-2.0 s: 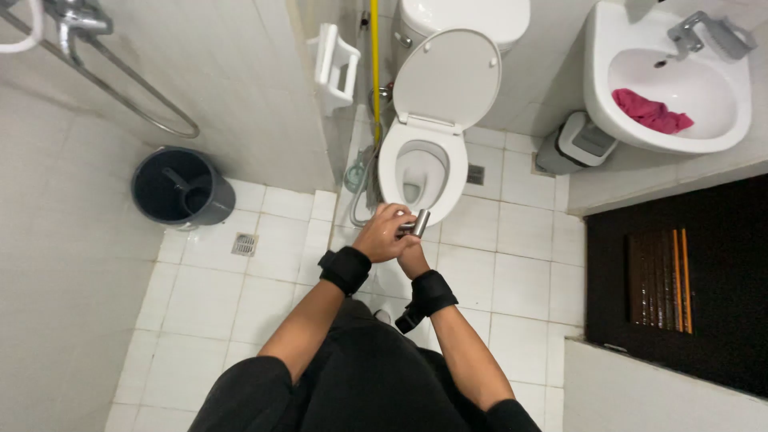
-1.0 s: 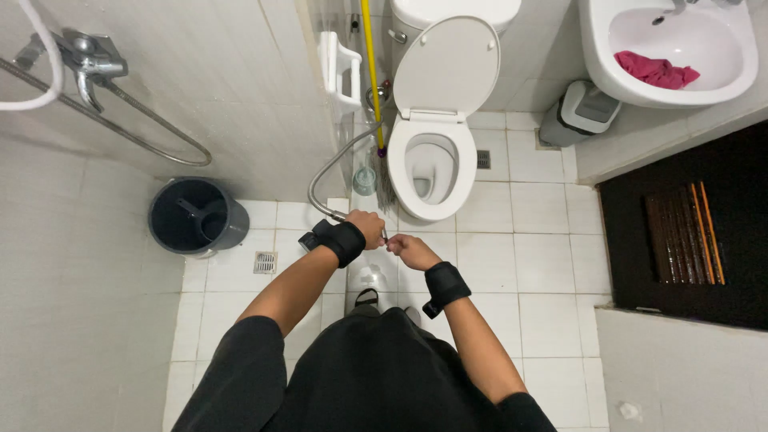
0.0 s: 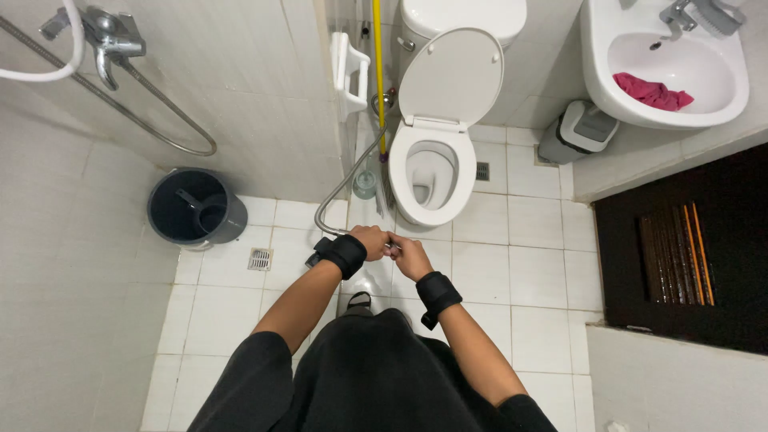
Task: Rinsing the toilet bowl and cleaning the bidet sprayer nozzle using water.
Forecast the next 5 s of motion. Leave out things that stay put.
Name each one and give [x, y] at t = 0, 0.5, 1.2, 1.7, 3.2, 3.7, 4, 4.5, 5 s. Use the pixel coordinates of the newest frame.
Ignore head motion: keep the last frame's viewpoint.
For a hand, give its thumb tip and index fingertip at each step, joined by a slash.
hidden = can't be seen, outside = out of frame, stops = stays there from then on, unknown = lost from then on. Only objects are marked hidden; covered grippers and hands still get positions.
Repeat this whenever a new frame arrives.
chrome bidet sprayer with hose: [391, 246] [386, 241] [386, 240] [385, 238] [383, 241] [376, 245] [364, 243] [330, 237] [332, 236]
left hand: [383, 251]/[382, 246] [386, 246]/[383, 241] [387, 245]/[387, 241] [385, 243]/[381, 241] [387, 244]/[384, 237] [379, 252]/[380, 244] [364, 251]/[366, 242] [328, 244]/[327, 236] [329, 243]/[330, 235]
right hand: [397, 251]/[387, 231] [392, 246]/[386, 229] [392, 245]/[387, 228] [393, 242]/[387, 225] [400, 248]/[380, 226] [382, 250]/[378, 233] [366, 248]/[365, 233] [328, 241]/[331, 226] [329, 240]/[332, 224]

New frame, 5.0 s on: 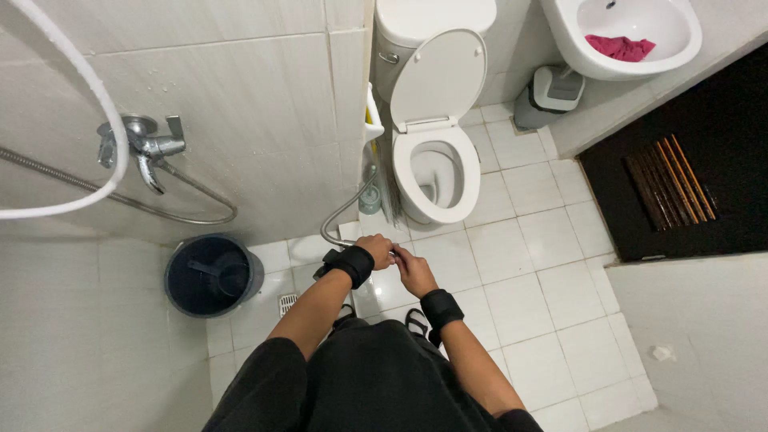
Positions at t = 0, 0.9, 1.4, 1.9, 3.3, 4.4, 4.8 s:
chrome bidet sprayer with hose: [394, 254] [390, 253] [389, 255] [388, 258] [425, 288] stops
left hand: [391, 262]/[387, 253] [389, 262]/[383, 253] [386, 264]/[382, 254] [383, 263]/[381, 257] [416, 297]/[427, 287] [412, 300]/[424, 292] [417, 301]/[430, 294]
right hand: [396, 259]/[393, 243] [394, 259]/[393, 243] [391, 260]/[390, 245] [389, 263]/[388, 248] [426, 297]/[430, 282] stops

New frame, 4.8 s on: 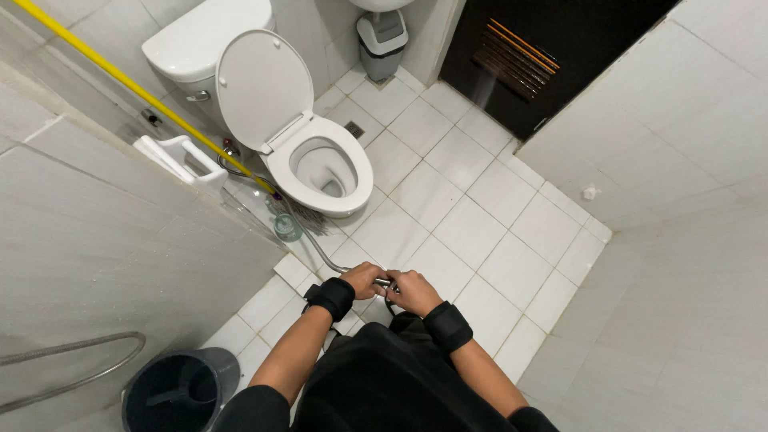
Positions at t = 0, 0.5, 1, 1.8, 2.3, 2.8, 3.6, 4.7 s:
chrome bidet sprayer with hose: [385, 283] [389, 285] [392, 285] [379, 278] [390, 265] [423, 252] [381, 193] [335, 171]
left hand: [382, 294]/[390, 280] [386, 295]/[392, 283] [387, 295]/[393, 286] [381, 287]/[384, 277] [396, 273]/[394, 264] [428, 259]/[429, 253] [387, 201]/[379, 188] [336, 181]/[332, 174]
right hand: [386, 291]/[385, 275] [387, 294]/[390, 279] [385, 294]/[392, 280] [385, 279]/[380, 268] [405, 268]/[388, 252] [440, 253]/[420, 238] [388, 192]/[387, 197] [339, 188]/[338, 175]

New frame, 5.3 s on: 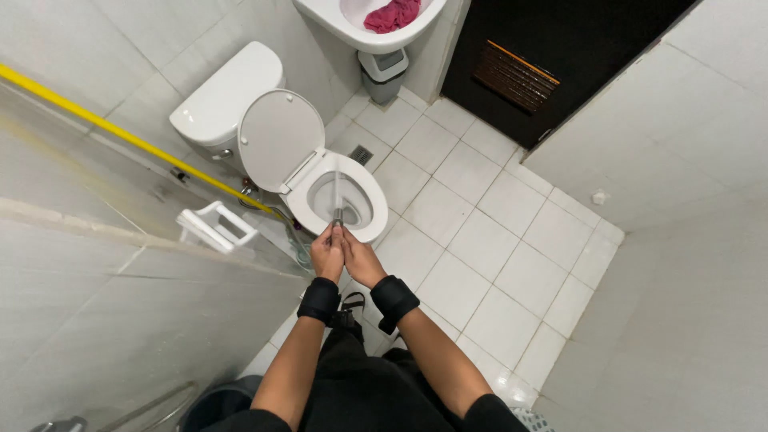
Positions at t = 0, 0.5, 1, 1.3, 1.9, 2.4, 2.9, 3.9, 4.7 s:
chrome bidet sprayer with hose: [337, 222] [330, 199] [332, 197] [340, 200] [357, 211] [360, 202] [359, 202] [358, 201] [370, 219]
left hand: [338, 227]/[336, 220] [331, 204]/[328, 197] [333, 205]/[332, 196] [340, 208]/[344, 204] [351, 211]/[361, 215] [358, 190]/[366, 205] [355, 192]/[363, 209] [356, 191]/[363, 209] [368, 223]/[373, 229]
right hand: [341, 240]/[339, 223] [332, 216]/[331, 200] [334, 215]/[333, 200] [350, 212]/[342, 207] [354, 221]/[359, 213] [334, 284]/[359, 210] [331, 287]/[359, 210] [326, 280]/[358, 207] [373, 233]/[368, 234]

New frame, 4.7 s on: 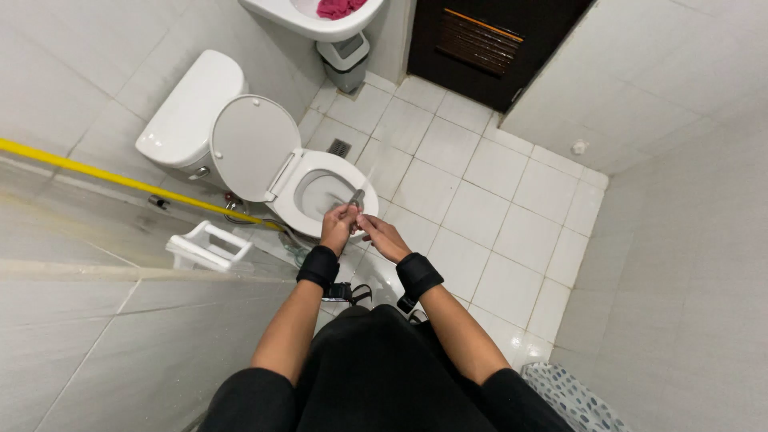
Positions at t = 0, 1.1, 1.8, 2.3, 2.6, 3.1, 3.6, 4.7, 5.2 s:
chrome bidet sprayer with hose: [356, 203] [411, 221] [400, 210] [416, 230] [424, 245] [424, 242] [418, 241] [417, 257] [418, 260]
left hand: [355, 207]/[362, 212] [404, 225]/[412, 230] [388, 213]/[391, 220] [406, 234]/[415, 232] [414, 246]/[423, 242] [411, 241]/[420, 245] [405, 242]/[411, 248] [413, 250]/[406, 265] [407, 256]/[407, 267]
right hand: [361, 215]/[357, 218] [407, 216]/[401, 225] [392, 208]/[393, 208] [409, 231]/[412, 221] [420, 246]/[419, 236] [417, 244]/[417, 240] [409, 242]/[407, 241] [411, 257]/[404, 253] [411, 256]/[406, 255]

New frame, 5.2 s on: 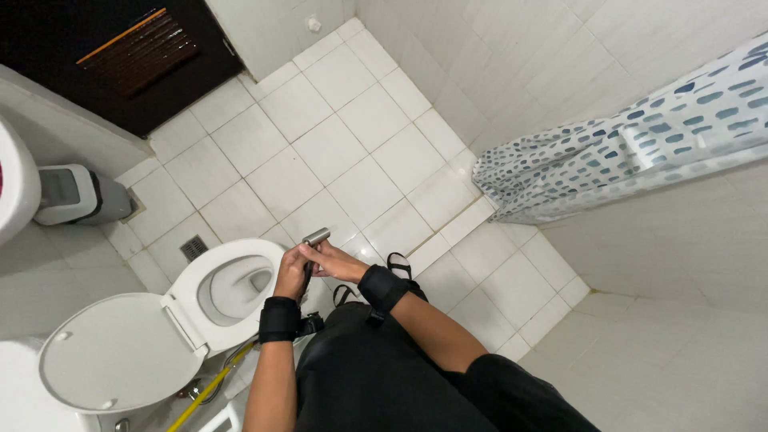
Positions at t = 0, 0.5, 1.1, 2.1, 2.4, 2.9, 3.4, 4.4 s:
right hand: [303, 246]/[306, 248] [310, 240]/[313, 246] [305, 238]/[310, 249] [307, 237]/[310, 256] [306, 238]/[312, 255] [305, 239]/[305, 266] [304, 240]/[310, 265] [307, 242]/[310, 270]

